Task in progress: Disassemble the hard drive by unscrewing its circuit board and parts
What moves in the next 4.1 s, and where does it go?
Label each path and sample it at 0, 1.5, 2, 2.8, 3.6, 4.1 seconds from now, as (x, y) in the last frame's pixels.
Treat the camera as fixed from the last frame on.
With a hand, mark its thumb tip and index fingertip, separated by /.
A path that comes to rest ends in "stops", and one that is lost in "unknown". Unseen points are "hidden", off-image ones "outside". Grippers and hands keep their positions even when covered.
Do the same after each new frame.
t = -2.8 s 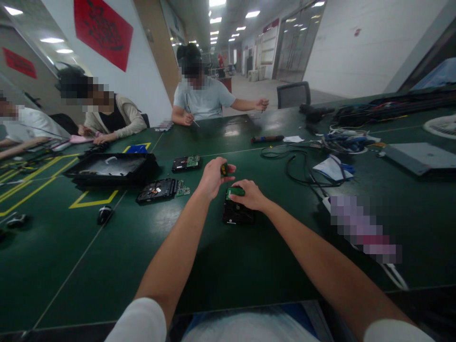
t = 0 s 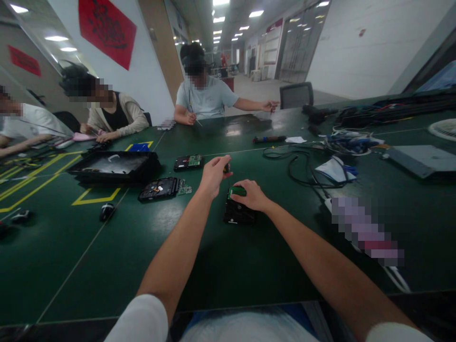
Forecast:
yellow and black screwdriver: (227, 169) (225, 167) (242, 170) hidden (267, 174) (260, 180)
black hard drive: (240, 212) hidden (240, 209) (241, 210) (243, 210) (202, 220)
green circuit board: (238, 193) hidden (240, 194) (245, 196) (247, 195) (205, 205)
left hand: (230, 155)/(231, 161) (229, 153)/(230, 159) (243, 156)/(247, 161) (249, 184)/(233, 178) (257, 202)/(236, 179) (213, 213)/(196, 194)

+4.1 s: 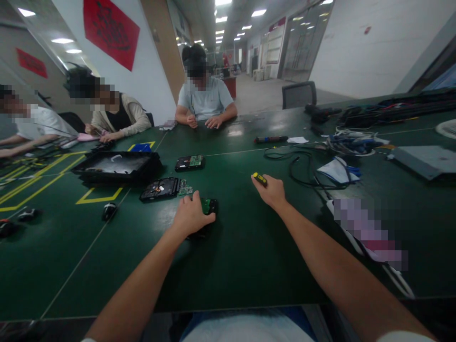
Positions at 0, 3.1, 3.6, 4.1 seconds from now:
yellow and black screwdriver: (261, 181) (187, 203) (203, 204) (226, 208)
black hard drive: (202, 220) hidden (110, 252) (110, 252)
black hard drive: (160, 189) (174, 191) (189, 192) (208, 193)
right hand: (253, 177)/(262, 188) (185, 206)/(182, 192) (202, 207)/(198, 192) (224, 211)/(218, 194)

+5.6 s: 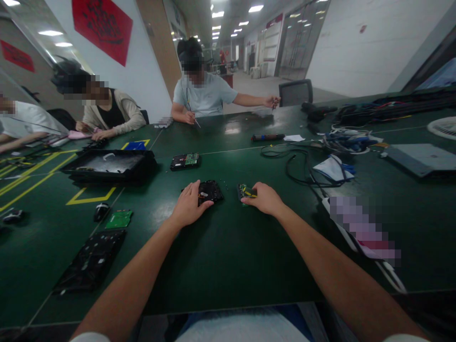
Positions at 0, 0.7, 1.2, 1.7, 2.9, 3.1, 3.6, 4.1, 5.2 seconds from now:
yellow and black screwdriver: (249, 193) (279, 181) (286, 184) (271, 190) (263, 192) (261, 192) (250, 186) (251, 188) (247, 189)
black hard drive: (205, 193) (231, 187) (236, 186) (226, 191) (219, 191) stops
green circuit board: (244, 192) (263, 179) (271, 174) (254, 187) (240, 189) (238, 188) (229, 185) (231, 189) (233, 190)
left hand: (212, 201)/(202, 181) (236, 197)/(231, 173) (242, 196)/(235, 175) (232, 197)/(226, 180) (234, 192)/(229, 191) (233, 192)/(229, 193) (210, 191)/(215, 187) (225, 202)/(221, 186) (226, 205)/(227, 194)
right hand: (242, 200)/(251, 192) (263, 180)/(269, 180) (278, 173)/(275, 170) (262, 179)/(256, 183) (246, 189)/(247, 188) (244, 188)/(246, 186) (234, 184)/(241, 184) (235, 188)/(241, 187) (236, 188)/(239, 178)

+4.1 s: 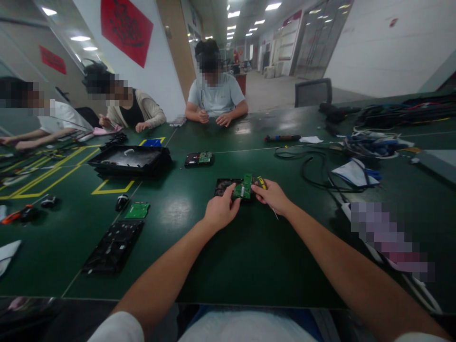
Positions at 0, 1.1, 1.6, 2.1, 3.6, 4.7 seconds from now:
yellow and black screwdriver: (264, 187) (260, 188) (258, 188) (259, 195) (237, 192) (243, 200)
left hand: (238, 201)/(234, 185) (238, 203)/(239, 193) (238, 203)/(239, 194) (238, 204)/(240, 193) (244, 195)/(240, 191) (245, 195)/(239, 193)
right hand: (248, 187)/(254, 186) (248, 187)/(252, 177) (250, 188)/(248, 178) (249, 189)/(243, 184) (247, 190)/(238, 179) (287, 176)/(283, 166)

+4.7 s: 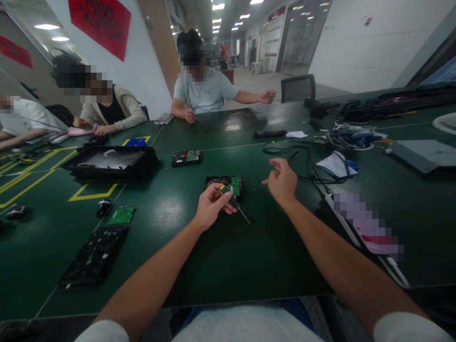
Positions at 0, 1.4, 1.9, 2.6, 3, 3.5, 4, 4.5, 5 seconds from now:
yellow and black screwdriver: (231, 199) (230, 200) (228, 198) (211, 198) (211, 196) (211, 196) (212, 197) (206, 196) (204, 196)
left hand: (232, 193)/(227, 191) (231, 192)/(225, 191) (227, 190)/(223, 189) (210, 182)/(209, 182) (210, 182)/(209, 182) (210, 182)/(209, 182) (210, 183)/(210, 184) (196, 180)/(200, 185) (191, 181)/(201, 184)
right hand: (274, 171)/(270, 162) (270, 170)/(260, 174) (257, 177)/(258, 183) (242, 183)/(243, 185) (223, 190)/(224, 190) (224, 191)/(224, 192) (225, 191)/(225, 192) (227, 192)/(226, 193) (224, 189)/(226, 191)

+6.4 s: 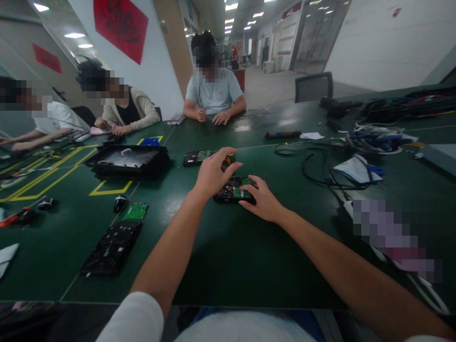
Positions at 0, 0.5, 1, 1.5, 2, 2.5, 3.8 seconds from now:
yellow and black screwdriver: (227, 162) (224, 165) (223, 164) (222, 163) (222, 164) (222, 164) (216, 165)
left hand: (239, 165)/(236, 154) (233, 166)/(231, 159) (232, 158)/(229, 157) (231, 158)/(227, 158) (230, 158)/(226, 159) (232, 161)/(227, 159) (225, 160)/(222, 158)

